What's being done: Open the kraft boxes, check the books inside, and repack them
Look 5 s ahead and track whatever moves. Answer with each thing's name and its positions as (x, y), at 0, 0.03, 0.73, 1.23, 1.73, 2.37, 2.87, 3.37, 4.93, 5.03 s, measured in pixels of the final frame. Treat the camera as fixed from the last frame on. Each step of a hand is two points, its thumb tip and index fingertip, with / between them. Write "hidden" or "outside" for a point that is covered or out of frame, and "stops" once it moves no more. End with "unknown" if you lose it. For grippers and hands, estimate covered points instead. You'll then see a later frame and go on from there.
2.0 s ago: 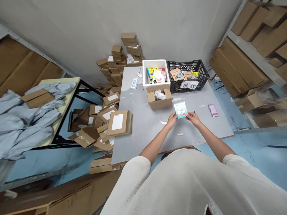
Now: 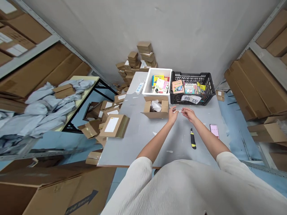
open kraft box with white packing: (156, 109) (156, 109) (156, 109) (159, 112) (161, 117) (158, 116) (128, 112) (104, 109) stops
taped kraft box with white label: (114, 125) (114, 125) (114, 125) (114, 125) (114, 125) (114, 125) (114, 125) (114, 125) (149, 132) (155, 133)
left hand: (178, 111)/(177, 107) (176, 112)/(175, 107) (145, 119)/(141, 112) (149, 120)/(147, 116) (147, 128)/(146, 124) (139, 136)/(136, 128) (96, 138)/(80, 130) (81, 139)/(66, 132) (143, 144)/(145, 133) (148, 145)/(149, 134)
right hand: (183, 110)/(183, 109) (182, 111)/(182, 109) (166, 118)/(169, 112) (164, 119)/(167, 117) (167, 124)/(172, 125) (162, 130)/(167, 129) (118, 127)/(125, 124) (97, 129)/(106, 117) (149, 140)/(151, 138) (155, 141)/(158, 139)

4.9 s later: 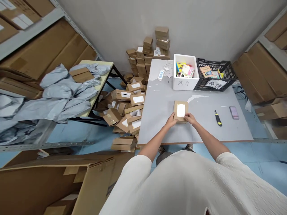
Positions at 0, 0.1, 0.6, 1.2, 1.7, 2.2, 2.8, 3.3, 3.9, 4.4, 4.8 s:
taped kraft box with white label: (181, 111) (186, 112) (198, 112) (198, 114) (198, 114) (197, 113) (198, 109) (199, 111) (198, 112) (200, 110) (200, 110)
left hand: (180, 120)/(178, 112) (184, 121)/(181, 113) (198, 123)/(195, 115) (197, 111)/(197, 106) (193, 112)/(190, 110) (195, 109)/(187, 104) (192, 111)/(188, 107) (195, 113)/(191, 104) (191, 114)/(188, 110) (196, 112)/(190, 103) (194, 111)/(190, 108)
right hand: (185, 117)/(185, 116) (190, 117)/(190, 116) (205, 116)/(204, 115) (207, 121)/(206, 120) (208, 116)/(207, 114) (205, 110)/(206, 105) (209, 110)/(208, 109) (209, 112)/(208, 104) (208, 114)/(208, 112) (209, 110)/(210, 104) (210, 111)/(209, 110)

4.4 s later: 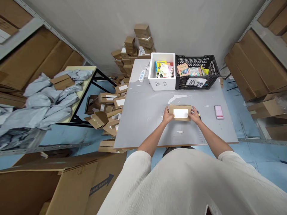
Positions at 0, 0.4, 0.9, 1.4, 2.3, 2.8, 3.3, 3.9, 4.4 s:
taped kraft box with white label: (180, 112) (181, 112) (179, 111) (168, 112) (175, 111) (166, 112) (174, 114) (181, 114) (180, 114)
left hand: (174, 115)/(168, 106) (171, 114)/(169, 110) (175, 114)/(176, 110) (162, 112)/(160, 106) (168, 113)/(171, 113) (164, 111)/(162, 108) (165, 116)/(167, 114) (172, 115)/(172, 113) (171, 115)/(170, 114)
right hand: (187, 113)/(191, 106) (190, 113)/(190, 112) (190, 109)/(188, 110) (173, 112)/(176, 107) (180, 111)/(182, 109) (173, 113)/(173, 112) (184, 118)/(183, 117) (199, 119)/(201, 118) (198, 121)/(199, 118)

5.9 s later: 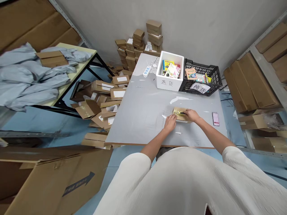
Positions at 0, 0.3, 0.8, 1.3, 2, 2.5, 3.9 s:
black and yellow utility knife: (184, 112) (184, 112) (184, 112) (189, 113) (204, 116) (202, 116) (199, 120)
left hand: (174, 122)/(179, 117) (176, 120)/(178, 117) (175, 120)/(178, 115) (177, 119)/(178, 115) (178, 119)/(179, 116) (185, 120)/(185, 116) (185, 121)/(186, 116)
right hand: (185, 114)/(183, 114) (185, 114)/(183, 114) (186, 114)/(184, 114) (191, 115)/(190, 116) (206, 117)/(204, 117) (204, 118)/(201, 117) (198, 121)/(199, 123)

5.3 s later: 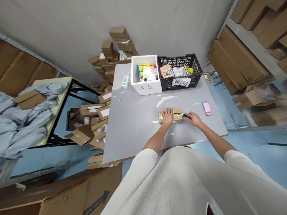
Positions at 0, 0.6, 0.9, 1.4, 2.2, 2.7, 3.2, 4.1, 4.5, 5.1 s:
taped kraft box with white label: (170, 115) (170, 115) (170, 115) (170, 115) (169, 114) (168, 113) (166, 114) (164, 116) stops
black and yellow utility knife: (186, 116) (187, 114) (188, 113) (190, 107) (173, 113) (175, 118) (180, 122) (180, 120) (183, 127) (182, 123)
left hand: (171, 114)/(173, 108) (172, 114)/(174, 108) (172, 114)/(173, 109) (172, 114)/(173, 109) (167, 119)/(166, 117) (174, 116)/(165, 110) (169, 121)/(172, 113) (169, 123)/(172, 117) (169, 123)/(172, 117) (169, 116)/(171, 113)
right hand: (186, 118)/(184, 114) (186, 117)/(184, 114) (188, 116)/(185, 113) (190, 112)/(189, 108) (177, 112)/(177, 111) (177, 113)/(179, 112) (178, 114)/(180, 115) (182, 116)/(181, 116) (182, 120)/(185, 121) (184, 116)/(184, 117)

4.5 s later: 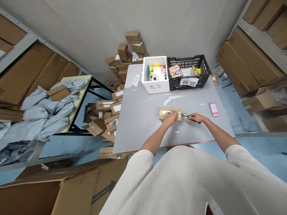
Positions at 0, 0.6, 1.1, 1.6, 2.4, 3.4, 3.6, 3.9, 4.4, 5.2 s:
black and yellow utility knife: (190, 118) (189, 115) (184, 116) (183, 114) (193, 109) (166, 120) stops
left hand: (175, 120)/(177, 115) (175, 113)/(177, 111) (175, 114)/(178, 108) (175, 113)/(177, 108) (172, 118)/(173, 112) (164, 118)/(160, 109) (164, 118)/(159, 108) (164, 119)/(164, 115) (163, 124)/(165, 120) (161, 125)/(159, 115)
right hand: (187, 119)/(190, 120) (190, 115)/(190, 116) (189, 119)/(186, 115) (187, 119)/(185, 115) (193, 117)/(194, 115) (181, 116)/(179, 114) (180, 114)/(178, 110) (178, 109)/(177, 107) (176, 111)/(177, 110) (175, 116)/(177, 109)

